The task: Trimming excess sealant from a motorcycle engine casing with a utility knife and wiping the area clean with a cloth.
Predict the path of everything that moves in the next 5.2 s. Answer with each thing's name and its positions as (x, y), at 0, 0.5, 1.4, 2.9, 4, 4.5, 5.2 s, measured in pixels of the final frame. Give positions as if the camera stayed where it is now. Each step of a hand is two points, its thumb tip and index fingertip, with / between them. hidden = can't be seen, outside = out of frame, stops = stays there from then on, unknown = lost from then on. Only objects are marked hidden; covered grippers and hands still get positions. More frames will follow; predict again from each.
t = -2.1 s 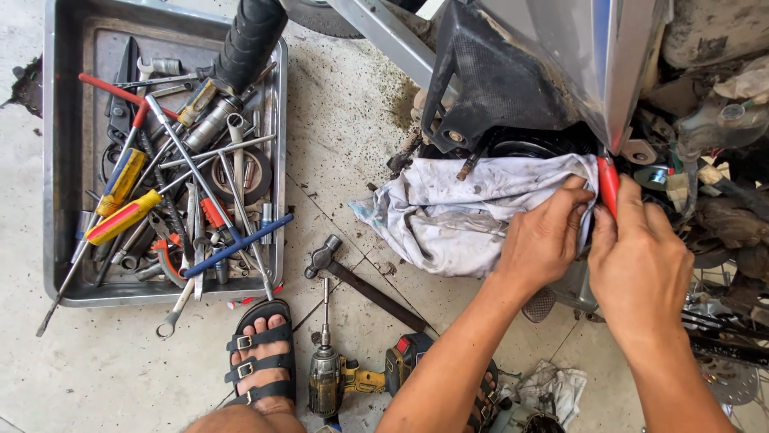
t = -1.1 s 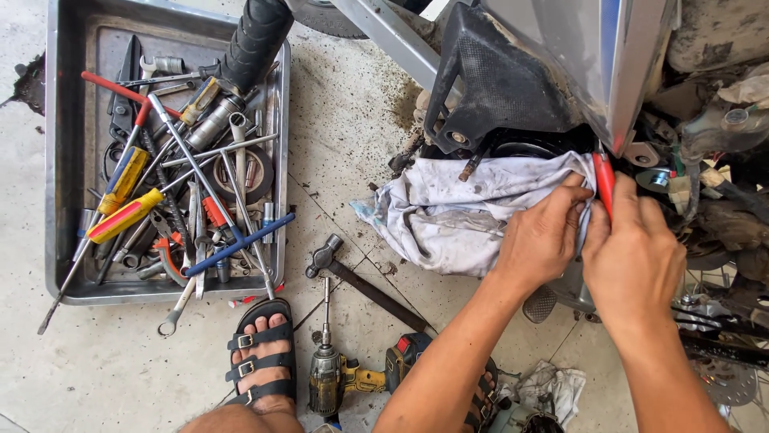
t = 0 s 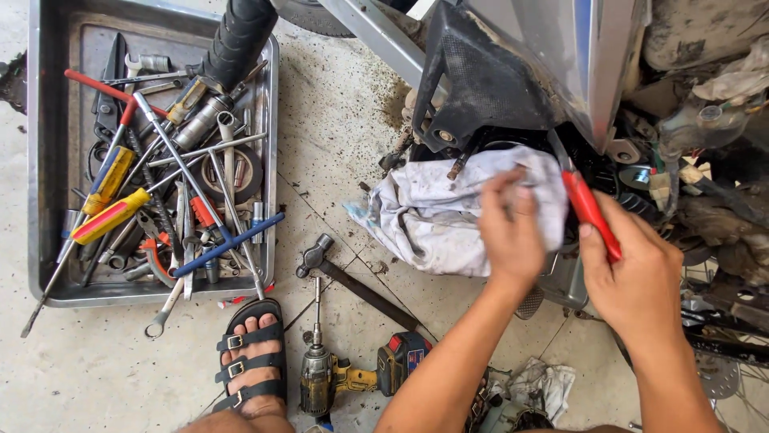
red utility knife: (584, 201) (551, 249) (636, 256) (559, 215) (580, 187) (573, 174) (569, 167)
stained white cloth: (457, 212) (432, 222) (434, 193) (432, 195) (430, 190) stops
left hand: (520, 191)/(516, 173) (500, 203)/(503, 188) (525, 157)/(519, 152) (378, 151)/(421, 144) (545, 205)/(544, 164) (555, 202)/(558, 167) (555, 203)/(557, 164)
right hand: (594, 232)/(598, 190) (569, 277)/(559, 247) (658, 293)/(651, 265) (569, 237)/(565, 198) (585, 214)/(594, 174) (577, 206)/(585, 167) (576, 206)/(583, 166)

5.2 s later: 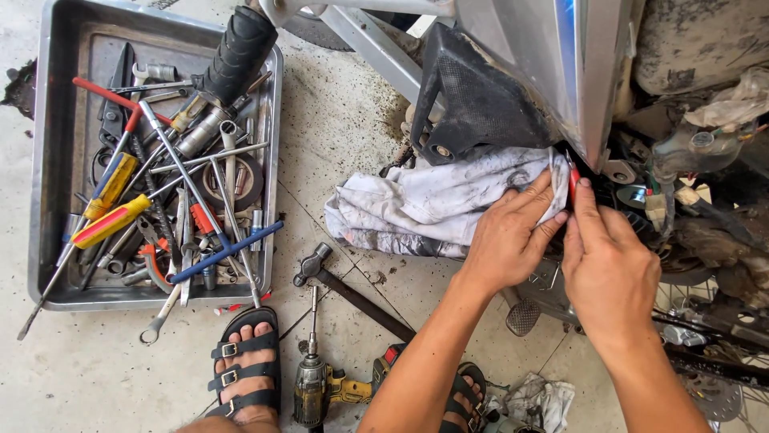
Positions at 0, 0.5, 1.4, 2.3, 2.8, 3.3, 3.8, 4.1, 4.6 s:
red utility knife: (574, 183) (579, 185) (569, 181) (569, 175) (568, 173) (564, 168) (563, 168) stops
left hand: (558, 220)/(561, 180) (558, 217)/(565, 182) (556, 213)/(558, 175) (550, 212)/(554, 170) (548, 211)/(552, 171) (546, 209)/(550, 171) stops
right hand: (580, 223)/(588, 182) (580, 222)/(592, 184) (577, 218)/(583, 180) (572, 215)/(579, 175) (567, 215)/(575, 175) (566, 216)/(575, 169) (562, 212)/(574, 171) (564, 211)/(574, 169) (570, 208)/(572, 167)

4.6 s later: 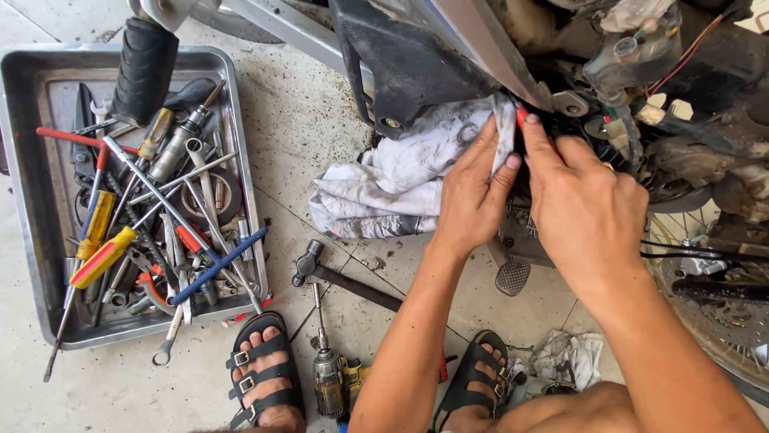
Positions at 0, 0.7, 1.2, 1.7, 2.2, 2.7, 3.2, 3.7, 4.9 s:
red utility knife: (521, 117) (541, 131) (534, 123) (531, 135) (543, 148) (545, 142) (546, 152) (531, 189) (571, 160)
stained white cloth: (406, 171) (410, 167) (404, 169) (408, 178) (408, 180) (408, 183) (409, 189) (395, 205) (424, 198)
left hand: (513, 163)/(512, 122) (525, 171)/(525, 129) (521, 167)/(521, 128) (515, 170)/(513, 127) (521, 178)/(519, 135) (522, 183)/(518, 146) (494, 183)/(498, 160) (412, 178)/(445, 158) (543, 200)/(550, 147)
right hand: (540, 162)/(536, 119) (547, 170)/(550, 126) (547, 171)/(545, 121) (540, 161)/(541, 124) (556, 161)/(554, 134) (557, 164)/(555, 133) (552, 187)/(550, 139) (554, 221)/(549, 173) (582, 192)/(583, 149)

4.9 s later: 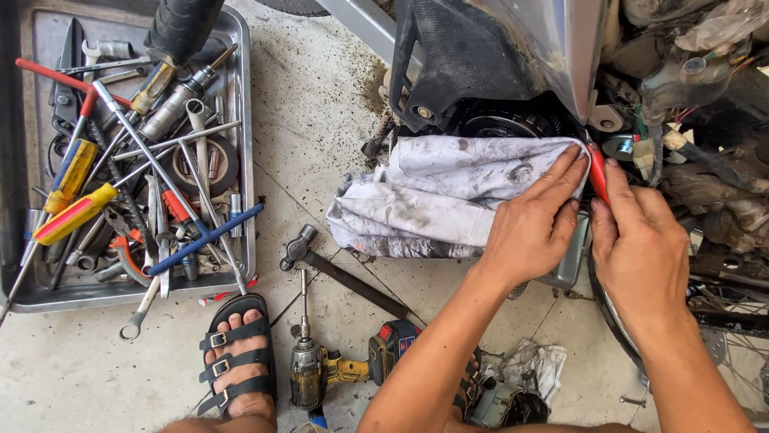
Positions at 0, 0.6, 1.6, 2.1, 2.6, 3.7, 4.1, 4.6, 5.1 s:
red utility knife: (597, 174) (594, 166) (597, 164) (602, 164) (599, 164) (598, 175) (609, 193) (607, 190) (602, 181)
left hand: (569, 209)/(582, 158) (568, 200)/(581, 148) (570, 200)/(589, 151) (567, 197)/(588, 148) (566, 195)/(587, 150) (565, 197)/(581, 153) (559, 187)/(569, 173) (578, 193)/(591, 155) (571, 195)/(590, 148)
right hand: (604, 206)/(612, 165) (595, 206)/(605, 168) (596, 209)/(606, 170) (607, 202)/(610, 167) (604, 203)/(607, 170) (608, 213)/(615, 172) (610, 231)/(624, 201) (597, 218)/(614, 173) (601, 205)/(612, 166)

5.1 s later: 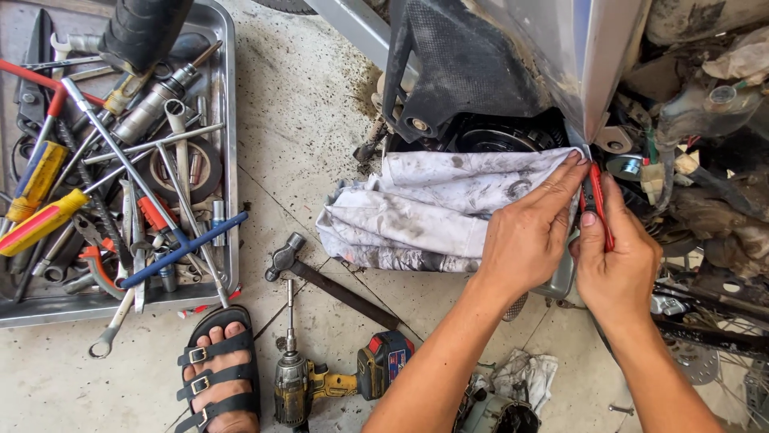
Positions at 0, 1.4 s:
left hand: (562, 211)/(583, 163) (568, 216)/(598, 174)

